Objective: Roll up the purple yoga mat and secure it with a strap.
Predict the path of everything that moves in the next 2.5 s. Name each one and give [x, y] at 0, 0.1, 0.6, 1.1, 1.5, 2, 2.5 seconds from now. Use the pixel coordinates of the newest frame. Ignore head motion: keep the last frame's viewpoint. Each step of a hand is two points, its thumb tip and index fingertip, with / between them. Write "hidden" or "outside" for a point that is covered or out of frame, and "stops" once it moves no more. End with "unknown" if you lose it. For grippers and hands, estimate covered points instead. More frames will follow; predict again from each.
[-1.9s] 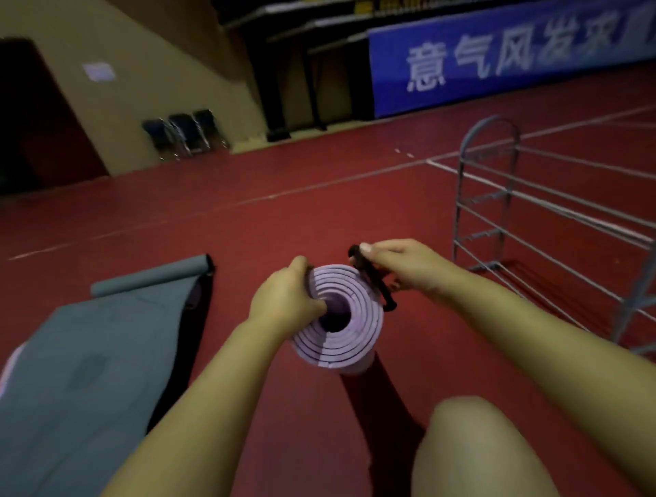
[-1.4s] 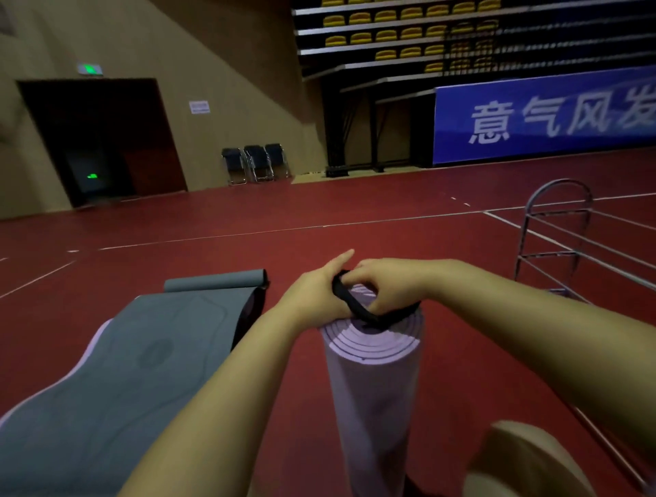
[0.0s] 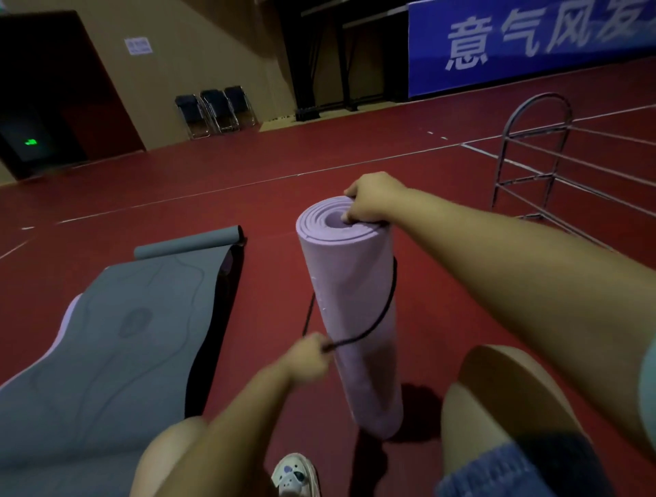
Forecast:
rolled purple yoga mat: [359, 323] [355, 321] [327, 333] [299, 334] [306, 325] [347, 312] [341, 290]
black elastic strap: [367, 330] [359, 321] [318, 329] [320, 359] [313, 348] [349, 329] [352, 324]
left hand: [328, 357]/[326, 358] [306, 287]/[310, 299] [267, 246]/[263, 230] [224, 260]/[230, 250] [217, 232]/[235, 252] [325, 329]/[326, 333] [312, 320]/[313, 326]
right hand: [343, 217]/[350, 193] [336, 217]/[350, 198] [328, 252]/[338, 257] [364, 337]/[374, 335] [305, 201]/[302, 225] [339, 197]/[347, 190] [337, 185]/[337, 183]

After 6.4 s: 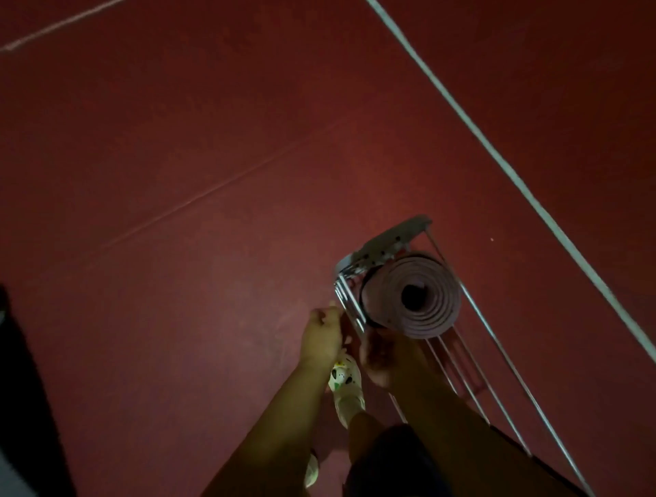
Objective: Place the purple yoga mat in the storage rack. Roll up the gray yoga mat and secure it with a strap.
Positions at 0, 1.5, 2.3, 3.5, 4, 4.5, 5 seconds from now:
gray yoga mat: [10, 480] outside outside outside [33, 225] [137, 279] [199, 305]
left hand: [334, 301]/[335, 313] outside outside outside outside outside outside/[191, 477]
right hand: [377, 330]/[373, 333] outside outside unknown

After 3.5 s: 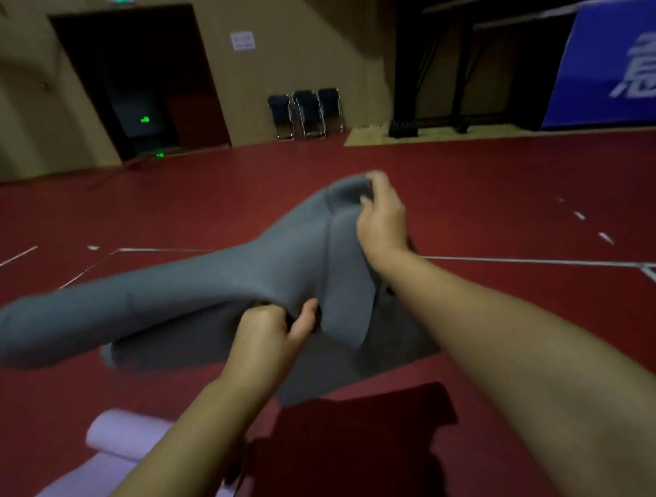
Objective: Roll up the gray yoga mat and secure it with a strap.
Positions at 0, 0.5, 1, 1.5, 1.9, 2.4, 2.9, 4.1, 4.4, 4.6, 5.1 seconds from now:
gray yoga mat: [297, 277] [357, 409] outside outside outside outside hidden hidden hidden hidden hidden
left hand: [311, 304]/[276, 343] outside outside outside outside outside unknown
right hand: [369, 201]/[364, 181] [327, 480]/[357, 441] outside outside outside outside unknown

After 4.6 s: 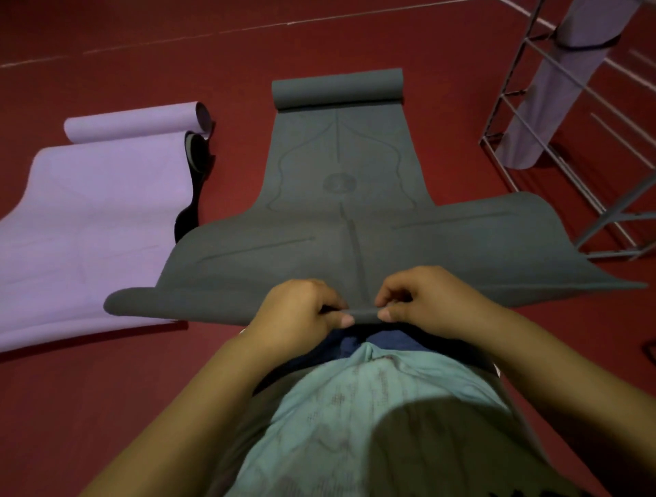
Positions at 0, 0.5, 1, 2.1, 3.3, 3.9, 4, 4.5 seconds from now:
gray yoga mat: [343, 210] [342, 212] [343, 209] [343, 200] [341, 185] [345, 175] stops
left hand: [355, 310]/[351, 304] [348, 291]/[337, 296] [342, 333]/[334, 322] [337, 280]/[328, 279] [345, 264]/[337, 246] [336, 255]/[343, 240] [335, 252]/[339, 239] [332, 236]/[338, 225]
right hand: [376, 313]/[372, 305] [368, 297]/[368, 295] [372, 290]/[379, 294] [375, 261]/[379, 254] [373, 255]/[371, 236] [385, 251]/[383, 240] [388, 264]/[391, 250] [378, 236]/[375, 221]

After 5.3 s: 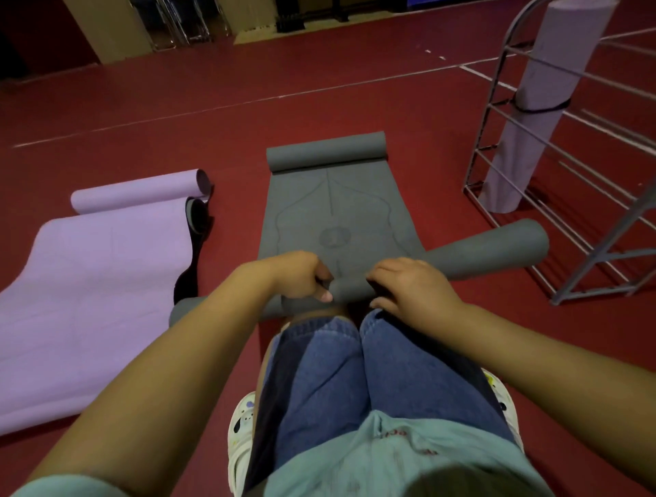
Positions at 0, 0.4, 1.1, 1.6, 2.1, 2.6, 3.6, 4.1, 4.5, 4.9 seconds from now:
gray yoga mat: [336, 236] [338, 238] [337, 231] [353, 298] [351, 296] [351, 293] [345, 277] [343, 269] stops
left hand: [331, 296]/[325, 290] [329, 288]/[327, 280] [324, 298]/[325, 276] [357, 425]/[352, 383] [349, 391]/[349, 362] [350, 370]/[352, 350] [360, 349]/[355, 334] [339, 362]/[341, 312] [335, 340]/[342, 311] [333, 326]/[340, 300]
right hand: [378, 305]/[377, 285] [369, 288]/[363, 263] [379, 286]/[371, 256] [418, 408]/[398, 366] [413, 393]/[393, 354] [384, 375]/[369, 343] [388, 364]/[380, 324] [384, 339]/[373, 317] [384, 322]/[370, 292] [387, 329]/[372, 285]

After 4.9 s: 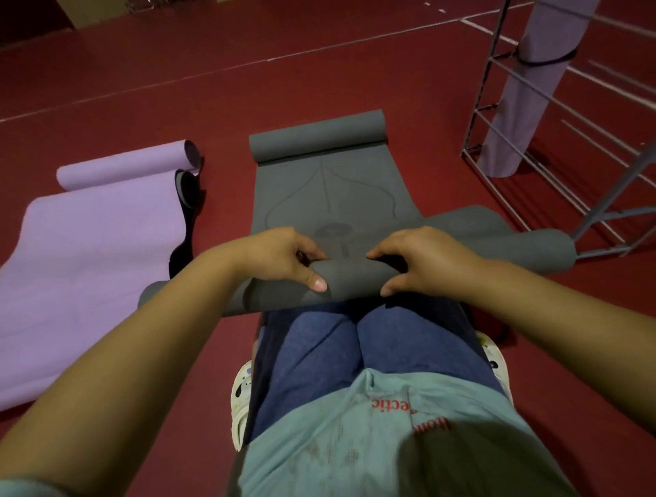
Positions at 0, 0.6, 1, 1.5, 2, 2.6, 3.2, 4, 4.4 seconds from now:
gray yoga mat: [334, 227] [330, 220] [328, 216] [329, 208] [329, 203] [335, 250] [329, 247] [328, 237] [326, 232]
left hand: [325, 288]/[331, 264] [315, 289]/[317, 252] [314, 277]/[319, 253] [308, 281]/[313, 233] [309, 265]/[310, 234] [308, 342]/[316, 312] [306, 312]/[317, 303] [314, 311]/[315, 265] [311, 292]/[317, 263]
right hand: [379, 290]/[363, 248] [377, 270]/[362, 246] [380, 277]/[365, 235] [375, 260]/[361, 232] [372, 261]/[362, 220] [397, 333]/[376, 293] [375, 310]/[347, 257] [365, 277]/[348, 257] [380, 295]/[363, 248]

